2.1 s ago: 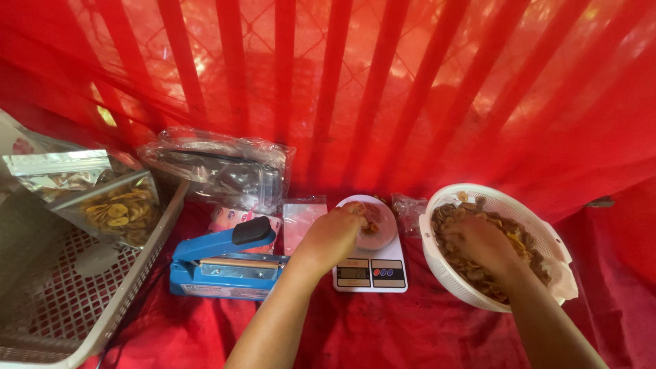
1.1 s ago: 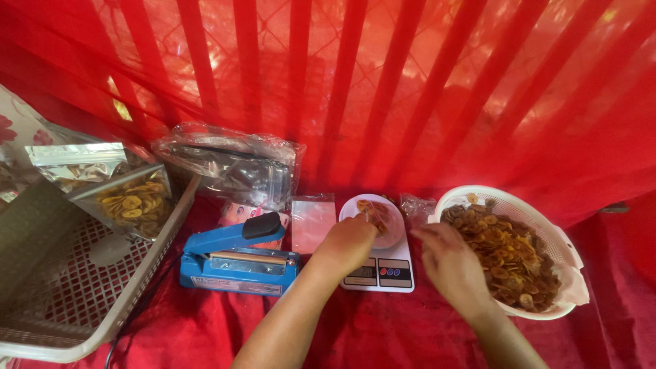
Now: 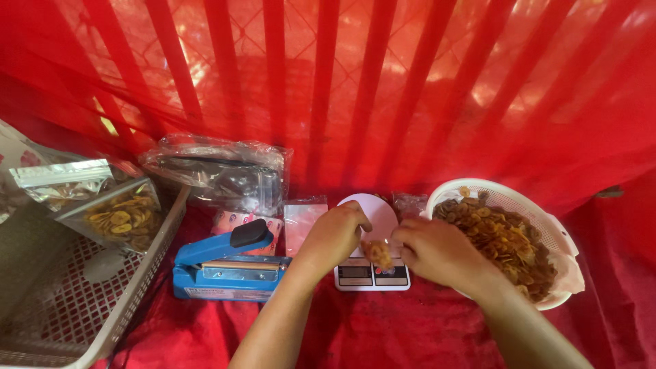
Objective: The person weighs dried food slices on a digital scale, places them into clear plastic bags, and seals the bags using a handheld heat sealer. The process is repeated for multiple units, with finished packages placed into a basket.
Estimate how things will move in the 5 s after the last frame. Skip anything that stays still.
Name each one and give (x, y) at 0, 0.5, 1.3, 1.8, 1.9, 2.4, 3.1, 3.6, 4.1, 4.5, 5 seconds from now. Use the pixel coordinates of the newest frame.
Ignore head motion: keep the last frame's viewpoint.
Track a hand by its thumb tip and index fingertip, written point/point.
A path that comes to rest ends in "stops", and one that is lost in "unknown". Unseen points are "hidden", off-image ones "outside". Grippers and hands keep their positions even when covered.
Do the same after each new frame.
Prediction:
small clear plastic bag of dried slices: (376, 250) (377, 215) (350, 212) (352, 213) (353, 213) (354, 214) (368, 218) (370, 223) (364, 232) (371, 229) (384, 240)
left hand: (358, 229)/(367, 229) (368, 212)/(371, 201) (342, 198)/(345, 192) (346, 200)/(349, 191) (346, 203)/(350, 193) (344, 206)/(349, 193) (356, 208)/(363, 188) (356, 212)/(367, 195) (360, 210)/(367, 198) (360, 213)/(369, 199) (379, 224)/(387, 214)
right hand: (404, 251)/(398, 248) (400, 209)/(394, 202) (398, 292)/(379, 272) (401, 289)/(379, 267) (403, 288)/(383, 267) (400, 294)/(378, 270) (449, 259)/(441, 247) (488, 235)/(475, 224) (461, 220)/(461, 217) (475, 221)/(468, 210) (404, 221)/(396, 205)

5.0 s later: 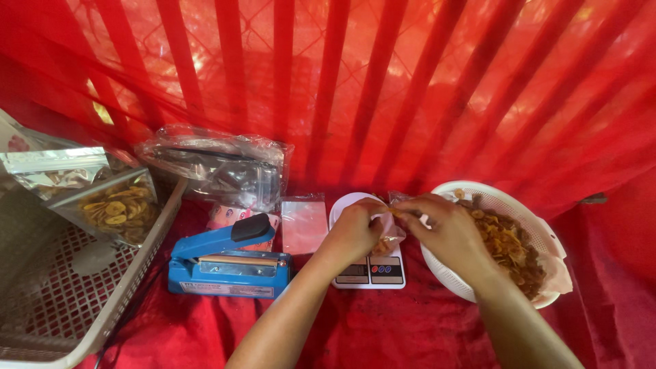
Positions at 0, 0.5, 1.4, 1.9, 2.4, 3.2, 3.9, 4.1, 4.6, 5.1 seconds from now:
small clear plastic bag of dried slices: (385, 237) (378, 226) (375, 228) (374, 202) (375, 203) (374, 226) (370, 224) (379, 229) (382, 260) (392, 190)
left hand: (381, 222)/(388, 212) (369, 212)/(376, 197) (364, 215)/(376, 200) (360, 202)/(372, 191) (362, 202)/(370, 189) (367, 229)/(378, 223) (347, 227)/(349, 215) (354, 224)/(355, 215) (360, 255)/(352, 247) (382, 184)/(374, 141)
right hand: (407, 219)/(399, 203) (442, 229)/(440, 221) (384, 227)/(380, 216) (392, 200)/(387, 191) (394, 202)/(391, 190) (441, 230)/(438, 226) (393, 240)/(389, 227) (399, 220)/(407, 221) (399, 255)/(399, 253) (429, 186)/(438, 157)

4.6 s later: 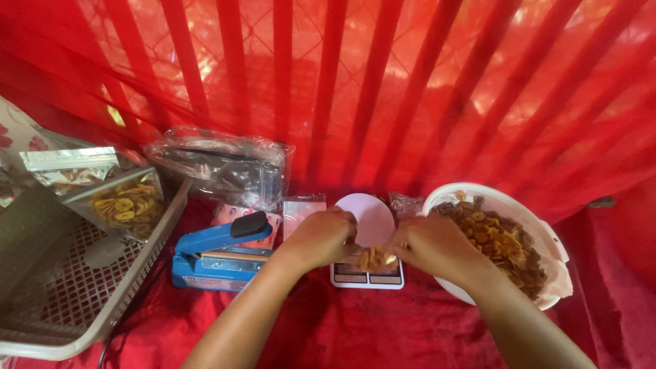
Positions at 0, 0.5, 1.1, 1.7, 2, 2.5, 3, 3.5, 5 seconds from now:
small clear plastic bag of dried slices: (375, 256) (384, 188) (360, 181) (375, 191) (380, 196) (387, 204) (385, 218) (387, 197) (379, 196)
left hand: (354, 251)/(347, 243) (374, 182)/(367, 140) (332, 160)/(341, 159) (359, 170)/(369, 166) (364, 176)/(369, 161) (374, 197)/(374, 189) (369, 200)/(373, 165) (342, 166)/(338, 147) (358, 173)/(362, 165)
right hand: (392, 251)/(391, 249) (421, 184)/(431, 156) (392, 182)/(384, 180) (398, 179)/(389, 176) (403, 180)/(394, 177) (406, 183)/(398, 184) (401, 187)/(394, 188) (414, 179)/(406, 178) (405, 180)/(395, 178)

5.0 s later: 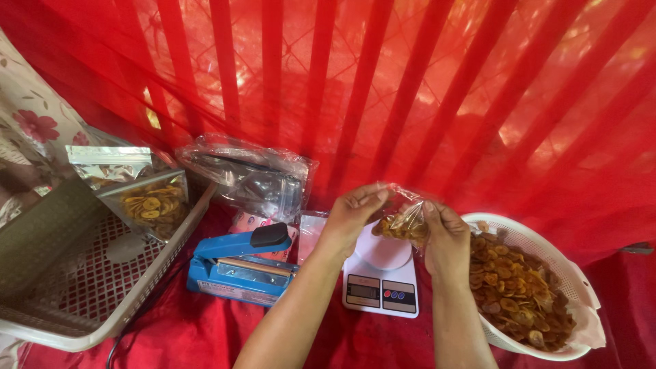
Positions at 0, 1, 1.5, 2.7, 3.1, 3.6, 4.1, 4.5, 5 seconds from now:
small clear plastic bag of dried slices: (403, 218) (400, 212) (401, 221) (382, 205) (405, 216) (394, 225) (374, 237) (309, 242) (246, 273)
left hand: (384, 194)/(387, 186) (378, 189)/(382, 187) (382, 198)/(387, 201) (364, 184)/(370, 181) (382, 194)/(387, 195) (374, 195)/(379, 198) (353, 202)/(356, 201) (289, 277)/(292, 260) (240, 292)/(244, 273)
right hand: (430, 205)/(420, 202) (446, 205)/(437, 199) (419, 214)/(414, 205) (414, 236)/(412, 217) (439, 204)/(435, 201) (425, 209)/(420, 204) (399, 220)/(392, 215) (318, 227)/(309, 225) (261, 290)/(243, 279)

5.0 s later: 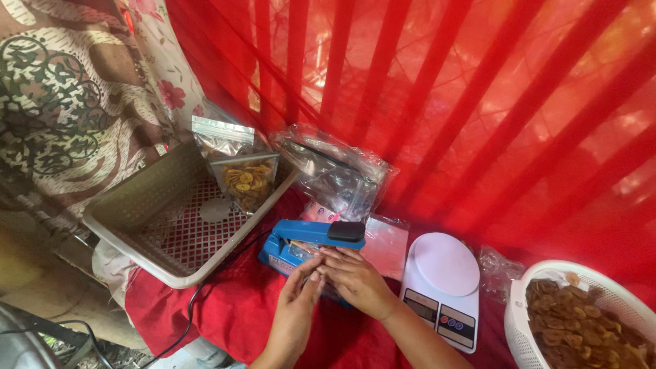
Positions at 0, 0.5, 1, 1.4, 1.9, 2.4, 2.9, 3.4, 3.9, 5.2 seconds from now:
left hand: (312, 276)/(317, 259) (316, 277)/(315, 261) (316, 281)/(310, 262) (317, 279)/(308, 263) (324, 280)/(308, 259) (324, 281)/(292, 254) (327, 281)/(289, 253) (327, 282)/(289, 251) (307, 283)/(285, 267) (320, 273)/(304, 258)
right hand: (332, 280)/(318, 266) (341, 271)/(329, 239) (320, 273)/(300, 242) (379, 236)/(362, 214) (344, 262)/(339, 238) (346, 263)/(338, 241) (345, 263)/(338, 241) (348, 272)/(341, 250) (349, 272)/(344, 252) (345, 270)/(338, 249)

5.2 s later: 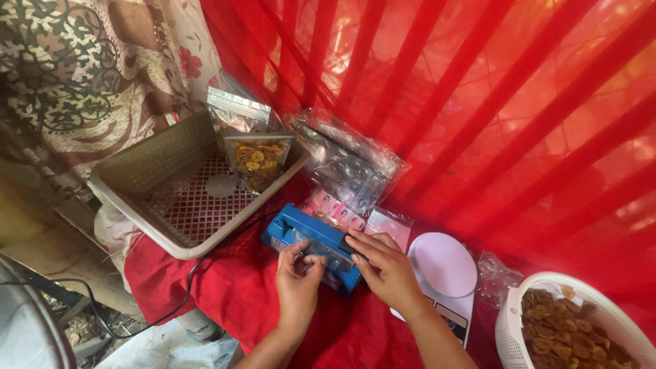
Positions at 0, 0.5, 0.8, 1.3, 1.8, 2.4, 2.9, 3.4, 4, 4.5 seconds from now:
small clear plastic bag of dried slices: (319, 249) (324, 253) (320, 251) (319, 254) (322, 250) (322, 250) (331, 251) (412, 270) (488, 262) (496, 247)
left hand: (324, 260)/(309, 243) (323, 261)/(309, 245) (326, 260)/(308, 245) (302, 258)/(289, 249) (317, 252)/(319, 261) (319, 252)/(323, 261) (322, 247)/(327, 257) (411, 249)/(415, 263) (474, 265)/(473, 263) (485, 249)/(478, 239)
right hand: (352, 259)/(347, 237) (349, 238)/(341, 223) (348, 254)/(341, 234) (348, 265)/(343, 245) (349, 264)/(346, 247) (347, 263)/(344, 247) (352, 250)/(348, 227) (414, 279)/(412, 248) (537, 259)/(528, 250) (497, 252)/(496, 239)

